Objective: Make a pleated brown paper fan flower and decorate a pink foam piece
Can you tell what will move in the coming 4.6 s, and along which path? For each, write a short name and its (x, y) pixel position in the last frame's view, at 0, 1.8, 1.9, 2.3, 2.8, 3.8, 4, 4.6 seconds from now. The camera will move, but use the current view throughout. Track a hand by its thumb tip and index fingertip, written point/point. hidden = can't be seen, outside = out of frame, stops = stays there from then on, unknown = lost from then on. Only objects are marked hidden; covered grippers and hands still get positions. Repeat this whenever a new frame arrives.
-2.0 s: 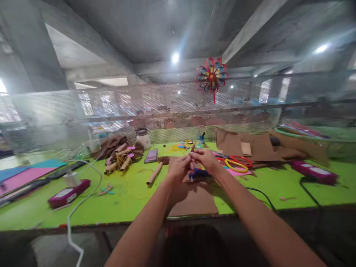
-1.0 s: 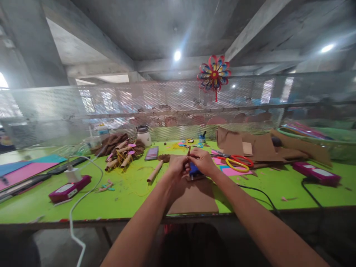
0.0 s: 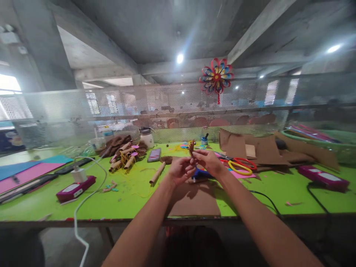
pleated brown paper fan with tube handle: (162, 168) hidden (156, 136) (175, 146) (176, 145) (161, 147) (162, 146) (175, 148)
small pleated brown paper piece: (191, 151) (202, 152) (202, 151) (203, 152) (190, 154) hidden hidden hidden
blue hot glue gun: (200, 173) (200, 173) (200, 173) (200, 173) (200, 173) (195, 172) (200, 158) (191, 159)
right hand: (194, 155)/(191, 155) (204, 156)/(204, 154) (203, 156)/(204, 154) (205, 158)/(203, 153) (190, 154)/(183, 156) (202, 178)/(200, 177) (200, 166)/(200, 165) (190, 164)/(190, 171)

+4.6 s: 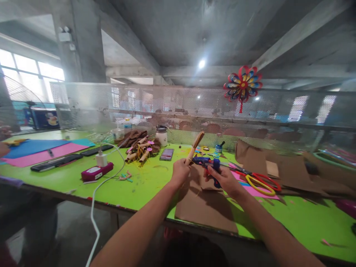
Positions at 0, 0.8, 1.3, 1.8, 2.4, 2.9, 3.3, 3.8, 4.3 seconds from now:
pleated brown paper fan with tube handle: (194, 149) (193, 149) (193, 149) (193, 150) (193, 150) (193, 150) (191, 150) (185, 147) (183, 144)
blue hot glue gun: (210, 163) (210, 163) (210, 163) (210, 163) (211, 163) (211, 163) (209, 164) (211, 166) (204, 175)
large brown paper sheet: (206, 203) (206, 203) (206, 203) (206, 203) (206, 203) (206, 203) (206, 203) (219, 197) (222, 197)
left hand: (189, 167)/(191, 166) (193, 169)/(193, 167) (192, 170)/(194, 167) (192, 170)/(194, 167) (192, 170)/(194, 167) (193, 170)/(194, 167) (192, 170)/(194, 167) (189, 164)/(188, 163) (188, 161)/(187, 159)
right hand: (209, 168)/(206, 175) (209, 167)/(208, 175) (210, 167)/(208, 176) (209, 168)/(208, 177) (209, 168)/(210, 178) (209, 168)/(210, 177) (208, 170)/(210, 177) (208, 173)/(210, 169) (205, 182)/(205, 176)

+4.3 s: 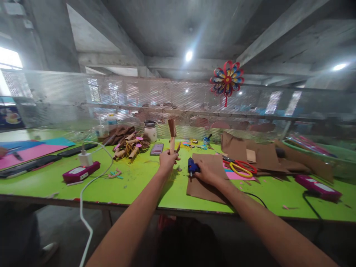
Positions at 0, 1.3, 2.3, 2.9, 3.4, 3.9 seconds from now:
pleated brown paper fan with tube handle: (173, 139) (190, 143) (193, 144) stops
left hand: (178, 155)/(177, 153) (188, 160)/(191, 158) (188, 161)/(191, 160) (192, 154)/(192, 160) (192, 156)/(191, 160) (192, 155)/(189, 163)
right hand: (195, 173)/(195, 167) (194, 151)/(194, 151) (193, 151)/(193, 151) (192, 151)/(192, 152) stops

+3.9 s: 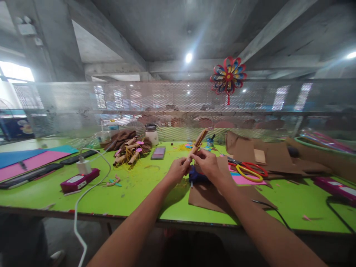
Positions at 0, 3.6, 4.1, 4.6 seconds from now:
pleated brown paper fan with tube handle: (195, 148) (272, 171) (221, 147) (183, 146)
small pleated brown paper piece: (200, 148) hidden (216, 145) (177, 145)
small brown paper square: (260, 199) (273, 207) (263, 200) hidden
left hand: (193, 159)/(191, 167) (266, 184)/(268, 186) (215, 158)/(222, 161) (178, 159)/(183, 161)
right hand: (192, 155)/(193, 157) (276, 199)/(269, 197) (267, 201)/(264, 196) unknown

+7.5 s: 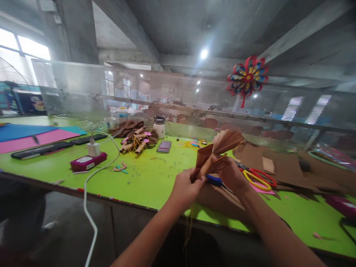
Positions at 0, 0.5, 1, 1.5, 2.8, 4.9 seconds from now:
pleated brown paper fan with tube handle: (212, 157) (199, 152) (201, 153) (202, 154) (205, 156) (187, 152)
small pleated brown paper piece: (219, 163) (192, 153) (193, 154) (194, 155) (198, 154) hidden
small brown paper square: (203, 159) (207, 164) (205, 167) (205, 171) (193, 159) (208, 164)
left hand: (207, 180)/(207, 176) (193, 172)/(194, 171) unknown
right hand: (214, 157)/(205, 163) (211, 154)/(204, 162) (205, 157)/(204, 165) stops

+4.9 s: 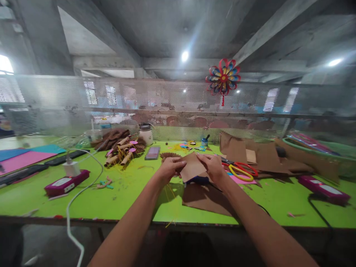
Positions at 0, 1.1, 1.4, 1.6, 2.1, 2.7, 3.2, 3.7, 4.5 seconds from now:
small brown paper square: (192, 168) (191, 174) (192, 175) (191, 174) (191, 177) (197, 180) stops
left hand: (189, 163)/(186, 167) (188, 165)/(191, 160) stops

